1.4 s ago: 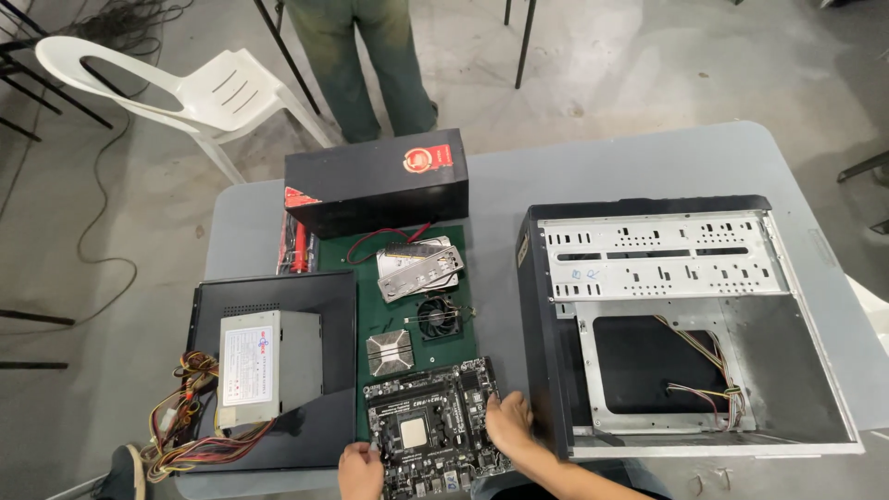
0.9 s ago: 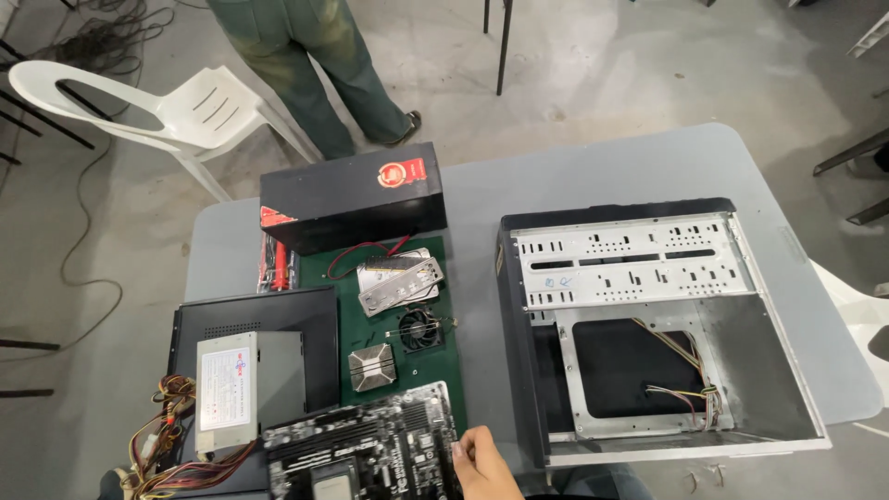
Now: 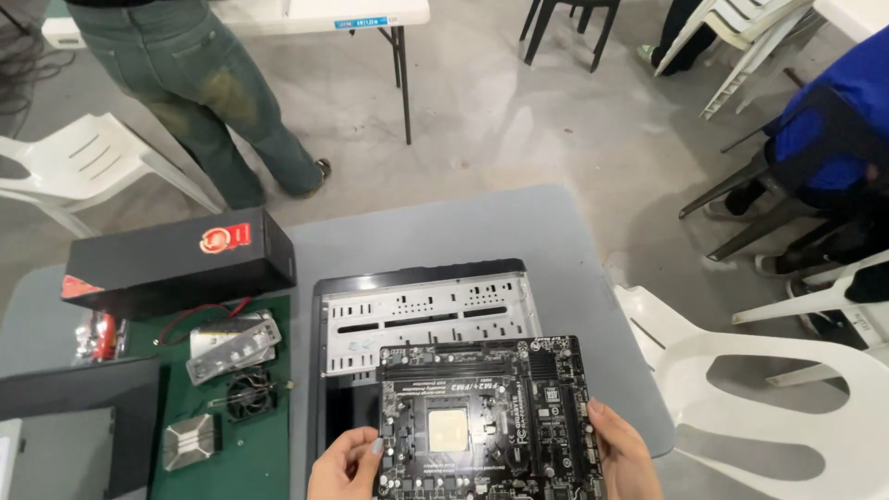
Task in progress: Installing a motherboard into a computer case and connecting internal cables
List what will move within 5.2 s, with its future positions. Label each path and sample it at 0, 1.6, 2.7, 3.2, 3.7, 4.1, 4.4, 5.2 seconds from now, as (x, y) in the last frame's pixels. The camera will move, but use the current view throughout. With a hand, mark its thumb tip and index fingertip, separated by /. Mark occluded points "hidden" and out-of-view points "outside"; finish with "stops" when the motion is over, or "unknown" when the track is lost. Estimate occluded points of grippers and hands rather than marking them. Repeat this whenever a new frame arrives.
black motherboard: (486, 424) (481, 419) (480, 437) (480, 433) (479, 424) (475, 418) (472, 418) (459, 413)
left hand: (378, 441)/(378, 442) (299, 474)/(317, 448) (408, 418)/(390, 433) (409, 418)/(397, 433) (408, 404)/(395, 417) (404, 403)/(400, 410) (401, 408)/(397, 418) (395, 411)/(398, 418)
right hand: (590, 409)/(580, 405) (574, 394)/(560, 393) (555, 411)/(556, 421) (550, 410)/(557, 412) (547, 406)/(551, 407) (544, 400)/(540, 393) (539, 400)/(542, 398) (519, 387)/(514, 395)

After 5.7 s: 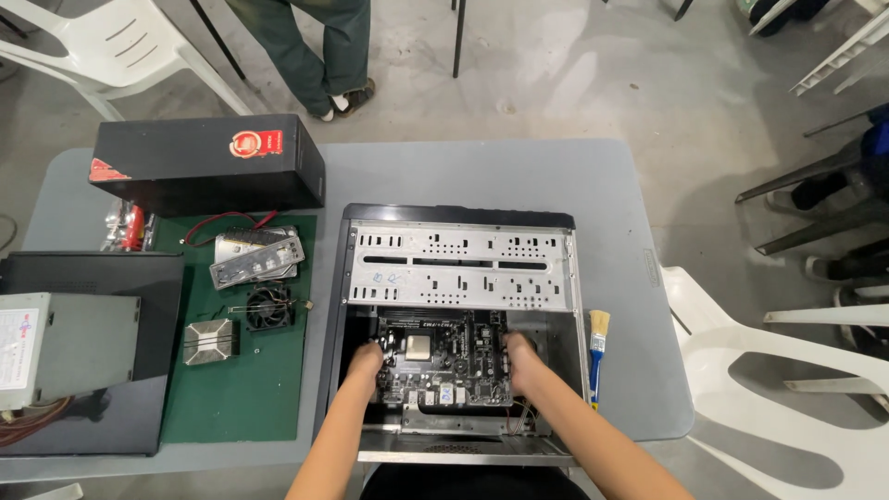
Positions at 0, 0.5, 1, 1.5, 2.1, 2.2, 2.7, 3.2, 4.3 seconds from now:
black motherboard: (443, 358) (447, 355) (444, 354) (444, 355) (458, 358) stops
bundle of multicolored case wires: (524, 414) (524, 414) (533, 373) (531, 366) (522, 374) stops
left hand: (370, 349)/(373, 354) (372, 343)/(371, 351) (368, 352)/(366, 344) (369, 348)/(363, 342) (388, 344)/(390, 346) (391, 346)/(392, 349) (394, 346)/(394, 349) (386, 343)/(384, 350) (241, 272)/(228, 250)
right hand: (513, 344)/(504, 354) (515, 331)/(507, 347) (512, 404)/(519, 394) (536, 431)/(546, 414) (549, 384)/(544, 381) (547, 381)/(543, 381) (542, 381)/(539, 384) (534, 377)/(539, 384) (522, 376)/(525, 369)

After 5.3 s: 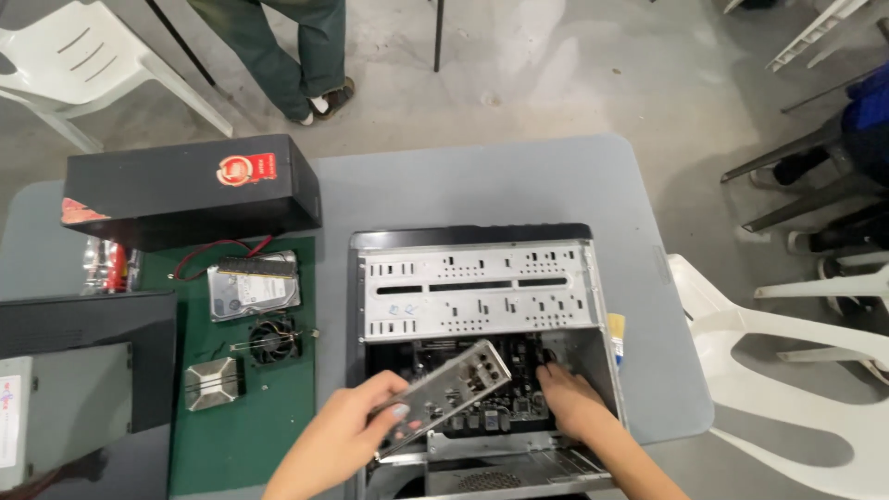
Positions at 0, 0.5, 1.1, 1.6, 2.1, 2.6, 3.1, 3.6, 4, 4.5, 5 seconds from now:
silver I/O shield plate: (442, 396) (494, 417) (507, 448) (506, 454) (504, 455) (497, 454) stops
left hand: (403, 409)/(410, 414) (449, 443)/(467, 422) (459, 449)/(506, 443) (453, 454)/(505, 449) (451, 458)/(496, 457) (461, 462)/(491, 458) (452, 460)/(467, 452) (452, 459)/(472, 451) (444, 454)/(476, 452) stops
right hand: (567, 406)/(543, 387) (570, 412)/(525, 387) (565, 433)/(535, 442) (550, 441)/(530, 452) (567, 431)/(528, 454) (536, 455)/(528, 455) (545, 443)/(527, 455) (544, 436)/(526, 451) (545, 438)/(524, 453) (563, 434)/(535, 456) (565, 422)/(530, 395)

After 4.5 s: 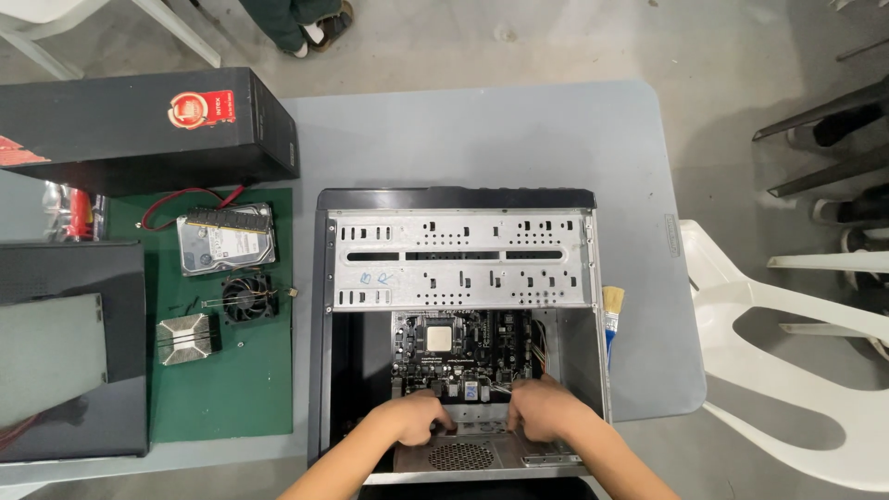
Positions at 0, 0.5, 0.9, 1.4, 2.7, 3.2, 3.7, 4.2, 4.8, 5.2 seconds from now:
bundle of multicolored case wires: (539, 361) (536, 349) (537, 354) (543, 358) (536, 332) (538, 332) (536, 331) hidden hidden hidden
left hand: (418, 424)/(454, 429) (412, 428)/(452, 429) (416, 417)/(459, 416) (394, 354)/(378, 325) (393, 313)/(394, 313) (392, 315)/(394, 309) (387, 310)/(390, 311) (396, 319)/(396, 320) (393, 336)/(397, 332) (393, 338)/(397, 333)
right hand: (542, 417)/(512, 436) (547, 404)/(513, 374) (556, 400)/(532, 402) (539, 411)/(538, 398) (558, 380)/(541, 364) (560, 377)/(547, 363) (559, 374)/(546, 364) (554, 364)/(540, 355) (548, 361)/(540, 357) (548, 398)/(532, 401)

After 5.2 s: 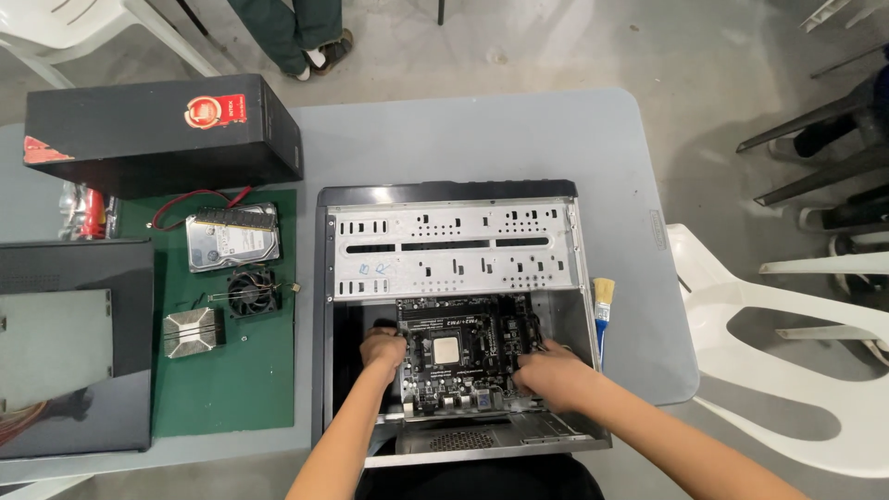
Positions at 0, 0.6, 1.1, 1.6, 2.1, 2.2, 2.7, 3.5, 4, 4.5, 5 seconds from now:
right hand: (549, 392)/(535, 395) (466, 404)/(463, 400) (467, 420)/(449, 425) (468, 413)/(428, 428) (464, 427)/(416, 425) (461, 423)/(416, 425) (459, 427)/(422, 423) (482, 392)/(472, 402) (546, 394)/(527, 366) (554, 376)/(548, 375) (555, 379)/(548, 372)

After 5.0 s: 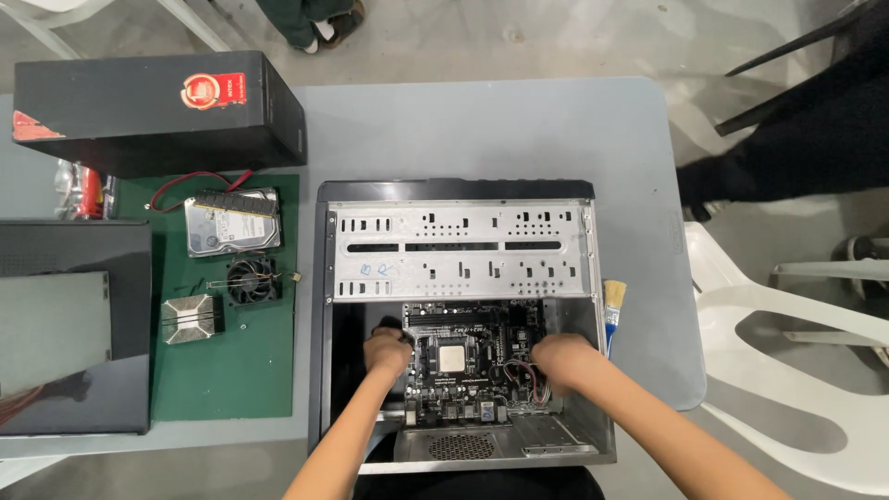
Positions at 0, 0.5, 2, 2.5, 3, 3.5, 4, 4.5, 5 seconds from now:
right hand: (560, 382)/(552, 374) (557, 388)/(545, 368) (481, 308)/(492, 306) (491, 305)/(504, 304) (503, 313)/(510, 309) (502, 321)/(509, 316) (501, 322)/(504, 322) (481, 313)/(493, 306) (488, 325)/(498, 314)

